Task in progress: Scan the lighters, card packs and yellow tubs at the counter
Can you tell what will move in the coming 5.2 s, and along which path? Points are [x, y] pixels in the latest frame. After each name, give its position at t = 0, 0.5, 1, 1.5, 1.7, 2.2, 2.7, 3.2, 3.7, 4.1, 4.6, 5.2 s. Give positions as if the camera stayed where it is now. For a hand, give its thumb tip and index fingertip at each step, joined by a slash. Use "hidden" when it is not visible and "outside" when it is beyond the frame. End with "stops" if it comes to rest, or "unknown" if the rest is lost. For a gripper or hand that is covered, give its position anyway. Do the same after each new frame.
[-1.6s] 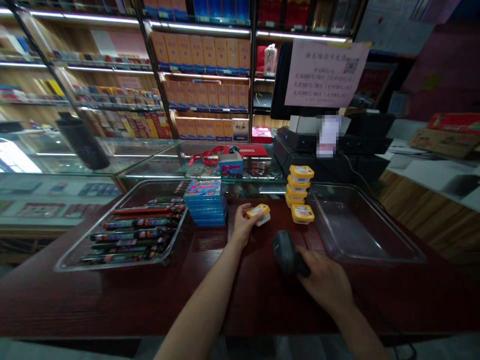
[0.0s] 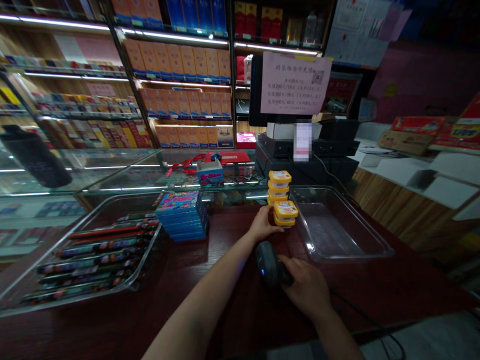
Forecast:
black barcode scanner: [270, 265] [271, 264] [271, 269] [272, 270] [271, 270] [270, 267] [277, 257] [271, 261] [272, 252] [275, 255] stops
blue card pack: [178, 201] [178, 201] [178, 201] [179, 207] [183, 210] [229, 211] [230, 218] [232, 218] [232, 218] [242, 212] [243, 222] [257, 211]
left hand: [285, 231]/[277, 209] [286, 228]/[274, 208] [219, 205]/[216, 194] [186, 220]/[192, 209] [181, 219]/[187, 211] [219, 220]/[216, 222] [230, 226]/[225, 226] [231, 227]/[228, 226] [231, 227]/[226, 227] [235, 224]/[237, 222] [245, 232]/[244, 225] [256, 220]/[254, 214]
right hand: [285, 276]/[277, 259] [286, 275]/[278, 259] [286, 277]/[279, 263] [286, 279]/[278, 264] [286, 278]/[278, 264] [285, 278]/[276, 261] [270, 275]/[274, 264] [262, 278]/[268, 267] [276, 266]/[278, 251] [287, 266]/[284, 252] stops

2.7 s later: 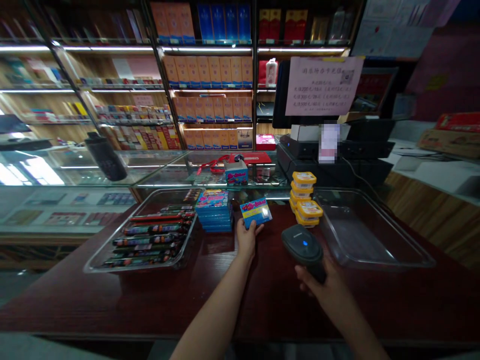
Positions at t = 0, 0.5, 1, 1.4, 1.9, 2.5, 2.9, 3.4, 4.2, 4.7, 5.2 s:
black barcode scanner: [304, 250] [297, 253] [298, 246] [299, 250] [299, 252] [300, 251] [300, 251] [301, 254] [298, 254] [295, 247] [291, 254]
blue card pack: [256, 212] [258, 213] [258, 212] [267, 207] [266, 218] [279, 208] stops
blue card pack: [212, 199] [212, 199] [212, 199] [212, 199] [212, 199] [212, 199] [212, 199] [215, 200] [233, 201] [253, 211] [253, 216]
left hand: [256, 219]/[250, 219] [257, 220]/[253, 219] [257, 220]/[251, 220] [260, 218]/[262, 216] [268, 227]/[267, 221] [278, 217]/[276, 212] [273, 215]/[273, 209] [228, 212]/[223, 201] [224, 206]/[229, 202] [251, 222]/[246, 223] [253, 226]/[247, 223]
right hand: [297, 265]/[300, 257] [289, 267]/[294, 259] [301, 259]/[303, 246] [312, 261]/[308, 248] [312, 265]/[307, 248] [311, 262]/[306, 247] [310, 262]/[307, 248] [311, 265]/[308, 250] [309, 266]/[306, 251] [296, 264]/[299, 252] [285, 271]/[288, 259]

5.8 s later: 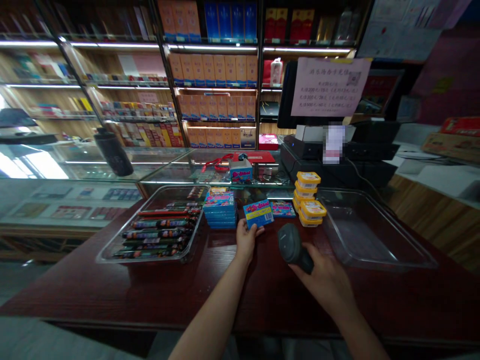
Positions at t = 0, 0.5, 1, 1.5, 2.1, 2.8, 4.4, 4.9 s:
blue card pack: [258, 213] [274, 205] [277, 205] [280, 204] stops
blue card pack: [219, 199] [219, 199] [219, 199] [219, 199] [219, 199] [223, 200] [253, 215] [254, 213]
left hand: [258, 222]/[252, 221] [270, 214]/[271, 215] [280, 219]/[280, 210] [272, 213]/[274, 208] [273, 213]/[276, 208] [229, 212]/[233, 202] [249, 223]/[245, 223] [252, 224]/[244, 223]
right hand: [295, 260]/[298, 249] [308, 263]/[306, 246] stops

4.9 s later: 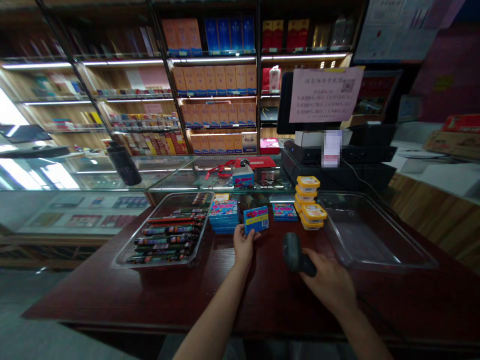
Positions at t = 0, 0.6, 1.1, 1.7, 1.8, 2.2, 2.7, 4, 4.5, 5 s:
blue card pack: [257, 218] [281, 206] [282, 205] stops
blue card pack: [223, 208] [223, 208] [223, 208] [223, 208] [223, 208] [223, 208] [226, 211] [259, 221] stops
left hand: [255, 229]/[248, 228] [277, 216]/[278, 217] [276, 215]/[275, 206] [278, 215]/[278, 210] [278, 215]/[278, 210] [263, 211]/[266, 210] [238, 219]/[237, 210] [255, 230]/[250, 228] [256, 229]/[251, 228] [259, 230]/[252, 228]
right hand: [303, 267]/[302, 253] [307, 268]/[304, 254] [308, 267]/[304, 253] [308, 267]/[305, 252] [308, 266]/[305, 252] [307, 268]/[305, 253] [308, 270]/[307, 255] [295, 270]/[297, 263] [294, 270]/[297, 267] [304, 267]/[304, 255]

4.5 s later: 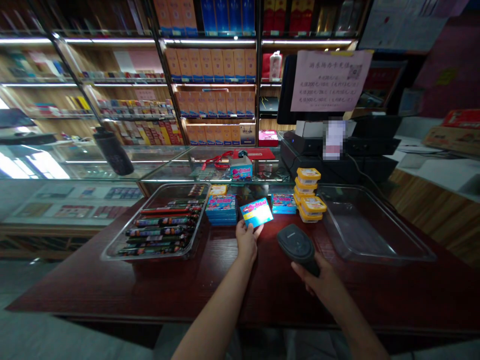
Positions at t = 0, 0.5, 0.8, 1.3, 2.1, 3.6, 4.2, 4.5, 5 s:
blue card pack: [257, 213] [258, 213] [260, 209] [285, 196] stops
blue card pack: [221, 203] [221, 203] [221, 203] [221, 203] [221, 203] [229, 204] [260, 212] stops
left hand: [254, 221]/[248, 219] [257, 222]/[249, 220] [259, 216]/[253, 216] [282, 204]/[288, 203] [276, 205]/[279, 200] [231, 212]/[233, 205] [255, 221]/[250, 223] stops
right hand: [293, 262]/[295, 259] [302, 259]/[302, 247] [305, 258]/[304, 246] [304, 258]/[302, 246] [306, 259]/[302, 244] [305, 261]/[303, 248] [300, 261]/[302, 249] [296, 263]/[298, 260] [295, 263]/[298, 257]

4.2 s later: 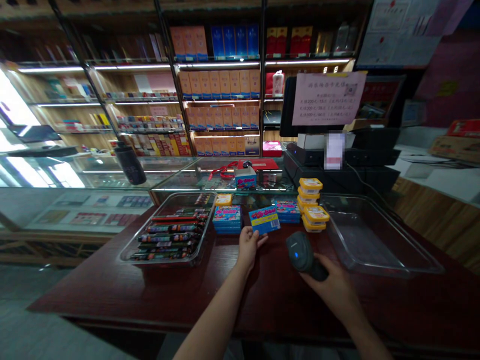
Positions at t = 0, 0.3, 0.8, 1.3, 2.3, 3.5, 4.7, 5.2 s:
blue card pack: [265, 220] [261, 221] [262, 221] [259, 220] [287, 202] stops
blue card pack: [227, 213] [227, 213] [227, 213] [227, 213] [227, 213] [227, 213] [258, 222] [257, 224]
left hand: [260, 228]/[255, 231] [259, 231]/[254, 229] [260, 231]/[255, 229] [261, 229]/[254, 230] [284, 214]/[285, 206] [251, 217]/[246, 207] [254, 227]/[249, 229] [251, 232]/[248, 230]
right hand: [304, 269]/[306, 257] [299, 270]/[302, 268] [299, 271]/[302, 265] [307, 266]/[306, 253] [308, 266]/[306, 252] [308, 267]/[308, 253] [305, 271]/[304, 258] [293, 273]/[297, 273]

